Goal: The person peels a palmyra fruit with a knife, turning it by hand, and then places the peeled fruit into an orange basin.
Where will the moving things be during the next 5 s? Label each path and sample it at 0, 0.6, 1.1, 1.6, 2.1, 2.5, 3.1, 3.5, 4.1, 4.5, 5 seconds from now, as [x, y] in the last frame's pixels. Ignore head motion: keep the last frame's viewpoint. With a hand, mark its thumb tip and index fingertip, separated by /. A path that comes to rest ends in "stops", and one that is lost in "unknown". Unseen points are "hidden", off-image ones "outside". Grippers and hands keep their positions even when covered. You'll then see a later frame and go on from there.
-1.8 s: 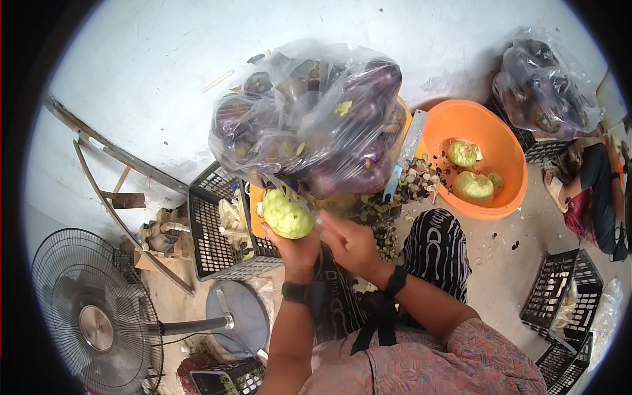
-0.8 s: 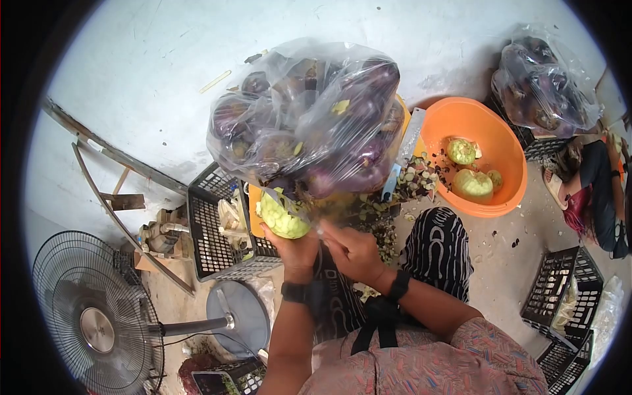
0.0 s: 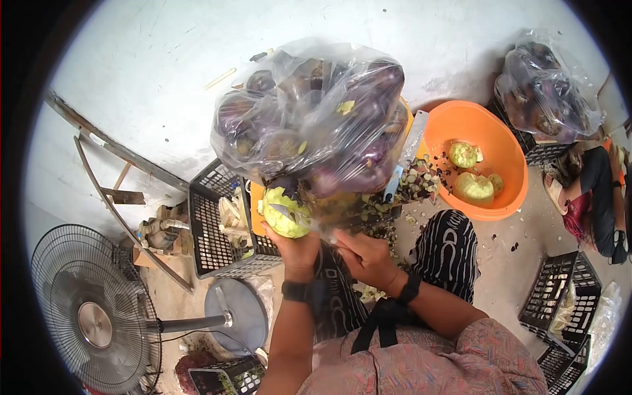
partly peeled green and purple fruit: [286, 210] [288, 211] [286, 210] [286, 209] [282, 209] [266, 219] [301, 201] [302, 199] [300, 205] [303, 203] [311, 199]
small steel knife: [309, 223] [304, 202] [308, 220] [320, 194] [348, 201] [309, 225] [330, 201] [328, 202] [312, 214] [319, 212] [335, 206]
left hand: [260, 220]/[286, 193] [260, 221]/[283, 196] [259, 220]/[283, 194] [258, 221]/[285, 195] [256, 220]/[285, 196] [248, 231]/[276, 202] [267, 216]/[290, 188] [271, 212]/[296, 183] [265, 211]/[296, 188] [268, 208]/[299, 186] [279, 203]/[310, 184]
right hand: [341, 248]/[336, 231] [333, 233]/[328, 214] [338, 246]/[332, 227] [339, 220]/[337, 201] [363, 223]/[359, 210] [351, 240]/[346, 225] [347, 223]/[344, 203] [366, 216]/[356, 195] [355, 223]/[340, 212] [357, 226]/[345, 210] [370, 222]/[361, 204]

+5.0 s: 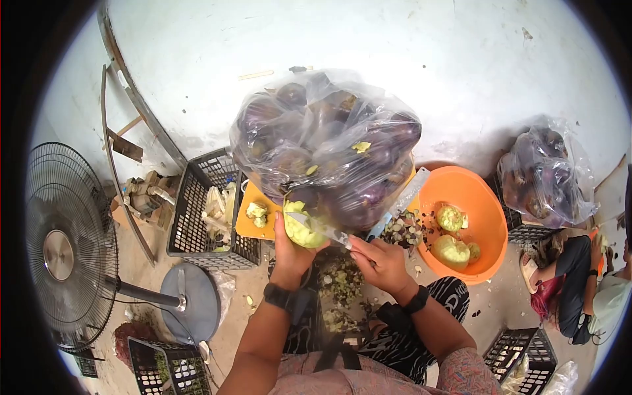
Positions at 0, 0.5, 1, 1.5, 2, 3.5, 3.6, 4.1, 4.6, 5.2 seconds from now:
small steel knife: [327, 231] [324, 228] [319, 222] [322, 222] [322, 218] [323, 222] [325, 225] [324, 203] [334, 227] [319, 220]
right hand: [352, 254]/[351, 237] [349, 252]/[347, 235] [344, 247]/[341, 230] [346, 248]/[345, 231] [344, 244]/[343, 227] [345, 249]/[345, 233] [350, 251]/[349, 233] [342, 230]/[344, 214] [357, 253]/[357, 237] [341, 246]/[341, 230]

